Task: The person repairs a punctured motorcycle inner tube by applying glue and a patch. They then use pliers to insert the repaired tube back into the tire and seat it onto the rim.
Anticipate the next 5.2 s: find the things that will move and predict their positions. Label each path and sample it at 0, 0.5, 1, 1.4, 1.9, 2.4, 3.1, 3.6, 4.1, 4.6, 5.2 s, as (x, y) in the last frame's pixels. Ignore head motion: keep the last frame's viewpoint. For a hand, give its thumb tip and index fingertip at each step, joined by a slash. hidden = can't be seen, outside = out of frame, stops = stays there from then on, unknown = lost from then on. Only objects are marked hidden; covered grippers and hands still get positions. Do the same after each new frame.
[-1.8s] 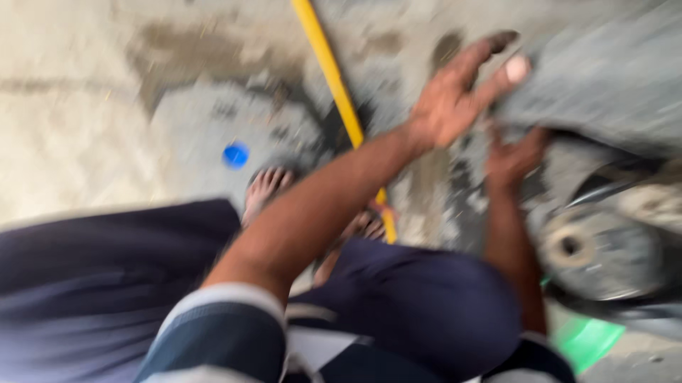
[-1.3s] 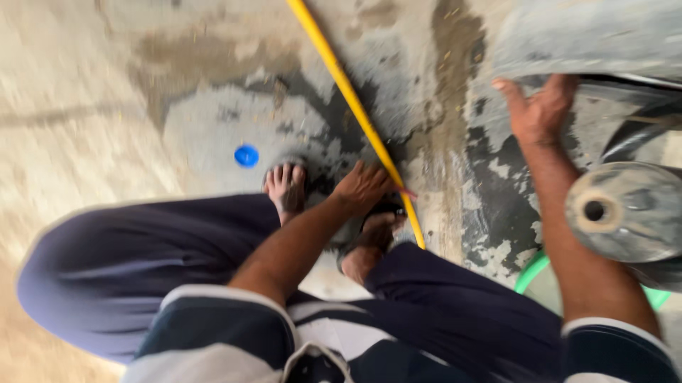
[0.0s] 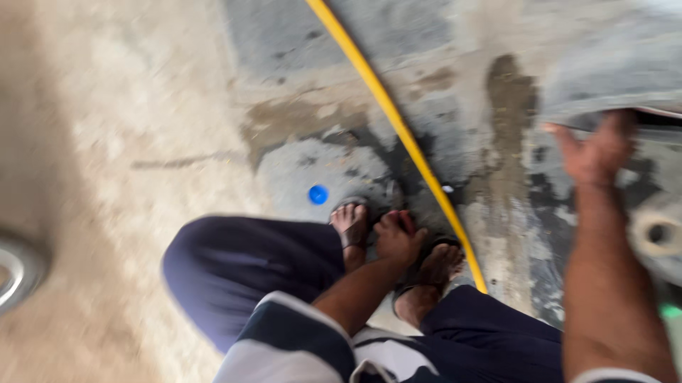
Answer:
red-handled pliers: (402, 213) (397, 181) (496, 116) (486, 128) (378, 85) (490, 106) (367, 79) (473, 96) (354, 62) (435, 102) (297, 123)
motorcycle wheel with dusty tire: (618, 85) (632, 112) (651, 111) (642, 105) outside (665, 102) (670, 72) (649, 91) outside (589, 119) (589, 119)
left hand: (425, 231)/(390, 218) (413, 199)/(402, 190) (487, 147)/(489, 119) (480, 162)/(486, 135) (408, 96)/(402, 101) (483, 142)/(490, 116) (381, 77)/(390, 78) (480, 132)/(476, 96) (382, 66)/(368, 67) (455, 126)/(435, 110) (293, 142)/(288, 107)
right hand: (549, 131)/(611, 102) (514, 120)/(575, 97) (517, 122)/(583, 98) (523, 135)/(581, 107) (561, 111)/(635, 93) (523, 115)/(582, 97) (613, 101)/(654, 78) (508, 120)/(571, 94) (681, 113)/outside (561, 101)/(584, 98) (412, 217)/(421, 204)

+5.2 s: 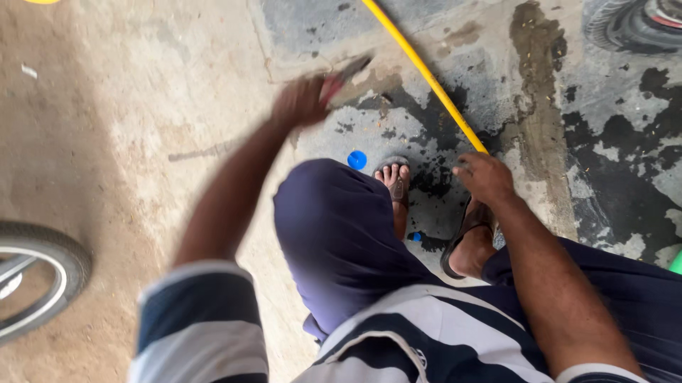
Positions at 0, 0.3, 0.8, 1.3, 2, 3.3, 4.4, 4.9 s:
red-handled pliers: (339, 80) (329, 138) hidden hidden (430, 117) (430, 117) (430, 117) hidden
left hand: (332, 108)/(324, 75) (331, 156)/(317, 143) (366, 102)/(373, 96) (366, 100)/(370, 97) (451, 152)/(450, 138) (349, 81)/(344, 72) (653, 176)/(630, 117) outside
right hand: (454, 169)/(461, 157) (453, 180)/(457, 169) (441, 195)/(445, 183) (426, 171)/(431, 163) (451, 140)/(453, 137) outside outside (660, 189)/outside

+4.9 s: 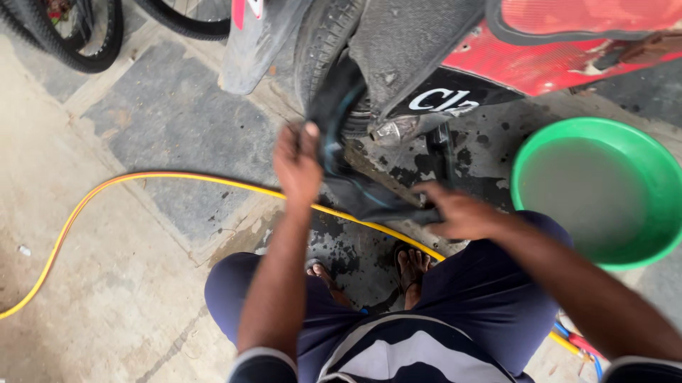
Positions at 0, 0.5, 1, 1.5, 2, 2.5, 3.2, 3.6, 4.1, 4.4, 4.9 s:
black rubber inner tube: (346, 176) (348, 222) (376, 231) (395, 193) (288, 140) (308, 164) (326, 210) (270, 162) (329, 111) (341, 128) (335, 124)
left hand: (313, 132)/(312, 136) (361, 102)/(352, 69) (410, 72)/(405, 50) (380, 74)/(377, 64) (238, 175)/(241, 170) (295, 196)/(274, 194) (314, 100)/(315, 88) (178, 208)/(162, 208) (212, 149)/(202, 136) (202, 151)/(191, 139) (196, 136)/(189, 123)
right hand: (431, 233)/(420, 195) (394, 222)/(370, 195) (396, 227)/(367, 200) (418, 200)/(393, 181) (409, 170)/(406, 146) (294, 256)/(288, 222) (310, 239)/(309, 221) (322, 193)/(325, 187) (346, 165)/(352, 164) (339, 120)/(348, 113) (318, 121)/(327, 109)

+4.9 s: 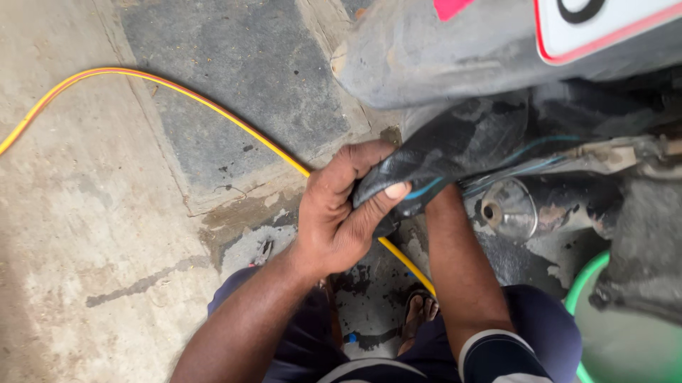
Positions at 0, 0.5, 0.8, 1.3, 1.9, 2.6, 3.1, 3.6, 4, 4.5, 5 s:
black rubber inner tube: (453, 144) (461, 127) (489, 140) (539, 101) (589, 98) (609, 84) (615, 82) (519, 111) (531, 108) (532, 116) (526, 138)
motorcycle wheel with dusty tire: (426, 117) (426, 117) (426, 117) (426, 117) (426, 117) (426, 117) (426, 117) (426, 117) (426, 117) (426, 117) (477, 99)
left hand: (400, 190)/(395, 160) (495, 238)/(473, 169) (574, 233)/(593, 189) (503, 161)/(534, 132) (540, 170)/(602, 152) (577, 146)/(624, 132) (590, 128)/(625, 116) (412, 193)/(442, 169) (386, 155)/(430, 149) (441, 188)/(448, 163) (448, 207)/(452, 187)
right hand: (425, 122)/(438, 109) (468, 181)/(479, 192) (467, 165)/(464, 169) (476, 148)/(483, 145) (473, 143)/(482, 127) (471, 131)/(476, 121) (465, 135)/(471, 129) (474, 138)/(475, 136) (474, 150)/(492, 131) (472, 158)/(481, 137) (453, 143)/(457, 127)

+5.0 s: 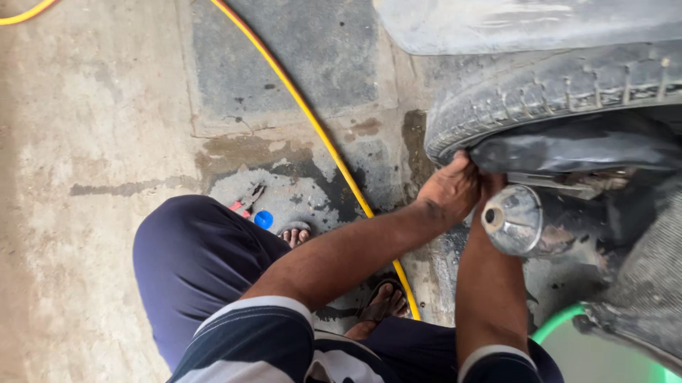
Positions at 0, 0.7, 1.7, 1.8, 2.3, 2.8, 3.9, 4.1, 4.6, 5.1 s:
black rubber inner tube: (559, 147) (575, 135) (611, 158) (617, 157) (640, 173) (640, 175) (640, 178) (633, 171) (629, 175) (625, 164)
motorcycle wheel with dusty tire: (522, 98) (544, 82) (517, 95) (512, 90) (524, 106) stops
left hand: (459, 191)/(469, 173) (449, 170)/(467, 153) (474, 209)/(477, 196) (472, 209)/(480, 192) (460, 199)/(469, 177) (458, 200)/(468, 176) (455, 200)/(462, 179) (461, 200)/(464, 180) (459, 196)/(466, 175) (454, 177)/(484, 159)
right hand: (482, 137)/(491, 124) (502, 143)/(530, 139) (477, 150)/(473, 146) (479, 152)/(470, 147) (492, 180)/(516, 178) (482, 166)/(483, 160) (482, 154)/(475, 149) (479, 160)/(473, 154) (481, 151)/(477, 146) (467, 162)/(474, 144)

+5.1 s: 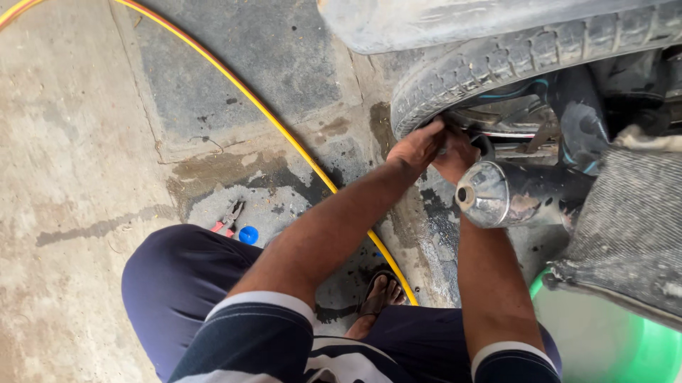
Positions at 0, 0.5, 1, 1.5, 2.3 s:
black rubber inner tube: (579, 122) (581, 129) (581, 136) (588, 151) (577, 143)
left hand: (424, 160)/(449, 138) (423, 158)/(437, 139) (435, 172)/(447, 150) stops
right hand: (433, 143)/(438, 124) (428, 152)/(447, 134) (460, 139)/(455, 138) (469, 140)/(469, 139) (456, 150)/(458, 148)

